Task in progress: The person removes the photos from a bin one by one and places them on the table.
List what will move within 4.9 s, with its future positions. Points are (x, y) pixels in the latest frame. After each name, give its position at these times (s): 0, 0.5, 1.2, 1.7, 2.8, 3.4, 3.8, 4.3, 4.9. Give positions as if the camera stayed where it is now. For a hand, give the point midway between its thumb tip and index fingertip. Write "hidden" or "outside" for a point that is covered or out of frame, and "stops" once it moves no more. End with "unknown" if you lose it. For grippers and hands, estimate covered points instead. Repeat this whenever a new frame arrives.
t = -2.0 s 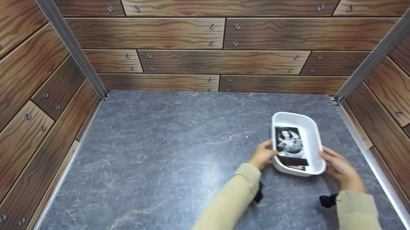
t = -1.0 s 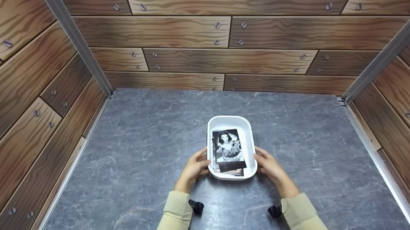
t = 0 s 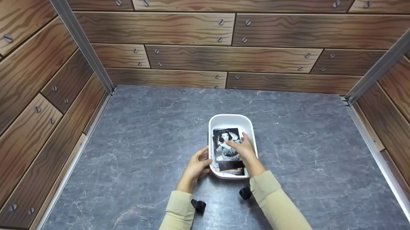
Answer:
black-and-white photo of a woman: (227, 144) (225, 147) (224, 144) (256, 115) (270, 127) stops
right hand: (240, 140) (237, 144) (239, 140) (272, 117) (286, 130) (285, 116) (251, 134) (239, 145) (237, 149)

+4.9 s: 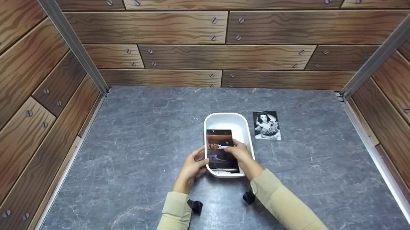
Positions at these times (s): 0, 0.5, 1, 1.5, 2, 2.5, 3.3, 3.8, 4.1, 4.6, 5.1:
color photo of a man in a suit: (222, 149) (221, 148) (221, 144) (222, 138) (249, 113) (293, 104) (292, 125) stops
right hand: (233, 147) (235, 146) (236, 146) (239, 142) (265, 121) (305, 115) (306, 134) (307, 139) (313, 131) (279, 115) (239, 136)

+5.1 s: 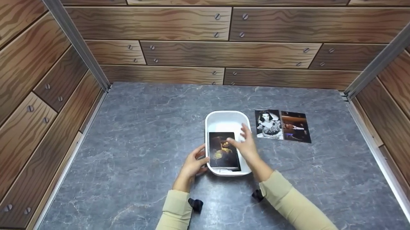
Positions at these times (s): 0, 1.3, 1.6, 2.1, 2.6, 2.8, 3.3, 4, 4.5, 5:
dark photo with golden figure: (224, 149) (223, 150) (223, 149) (223, 148) (242, 124) (259, 114) (313, 113) (327, 129) (328, 135) (326, 134)
right hand: (241, 134) (234, 146) (236, 145) (236, 146) (258, 127) (275, 119) (325, 119) (342, 132) (342, 141) (340, 140)

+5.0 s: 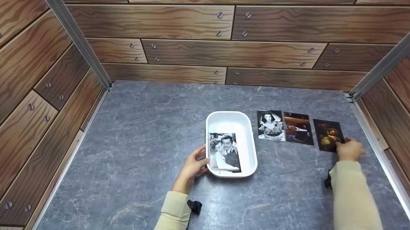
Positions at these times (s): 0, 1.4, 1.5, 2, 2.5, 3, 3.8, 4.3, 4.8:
black-and-white photo of a couple: (224, 151) (224, 151) (224, 151) (224, 151) (224, 151) (223, 152) (225, 145) (258, 142) (277, 159)
right hand: (344, 143) (277, 111) (269, 116) (241, 141) (236, 146) (236, 147) (241, 142) (276, 141) (293, 157)

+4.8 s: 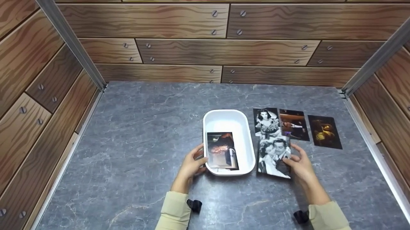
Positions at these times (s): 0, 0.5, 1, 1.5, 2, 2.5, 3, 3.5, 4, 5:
color photo with red-orange scene: (222, 150) (222, 150) (222, 150) (222, 150) (222, 150) (222, 150) (220, 150) (221, 148) (222, 146) (283, 135)
right hand: (290, 153) (283, 157) (283, 158) (280, 138) (244, 137) (238, 144) (230, 147) (236, 147) (238, 143) (297, 138)

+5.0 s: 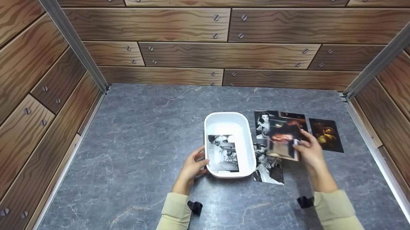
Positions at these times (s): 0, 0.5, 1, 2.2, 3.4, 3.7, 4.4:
color photo with red-orange scene: (284, 138) (306, 158) hidden (303, 166) stops
right hand: (298, 141) (319, 160) unknown

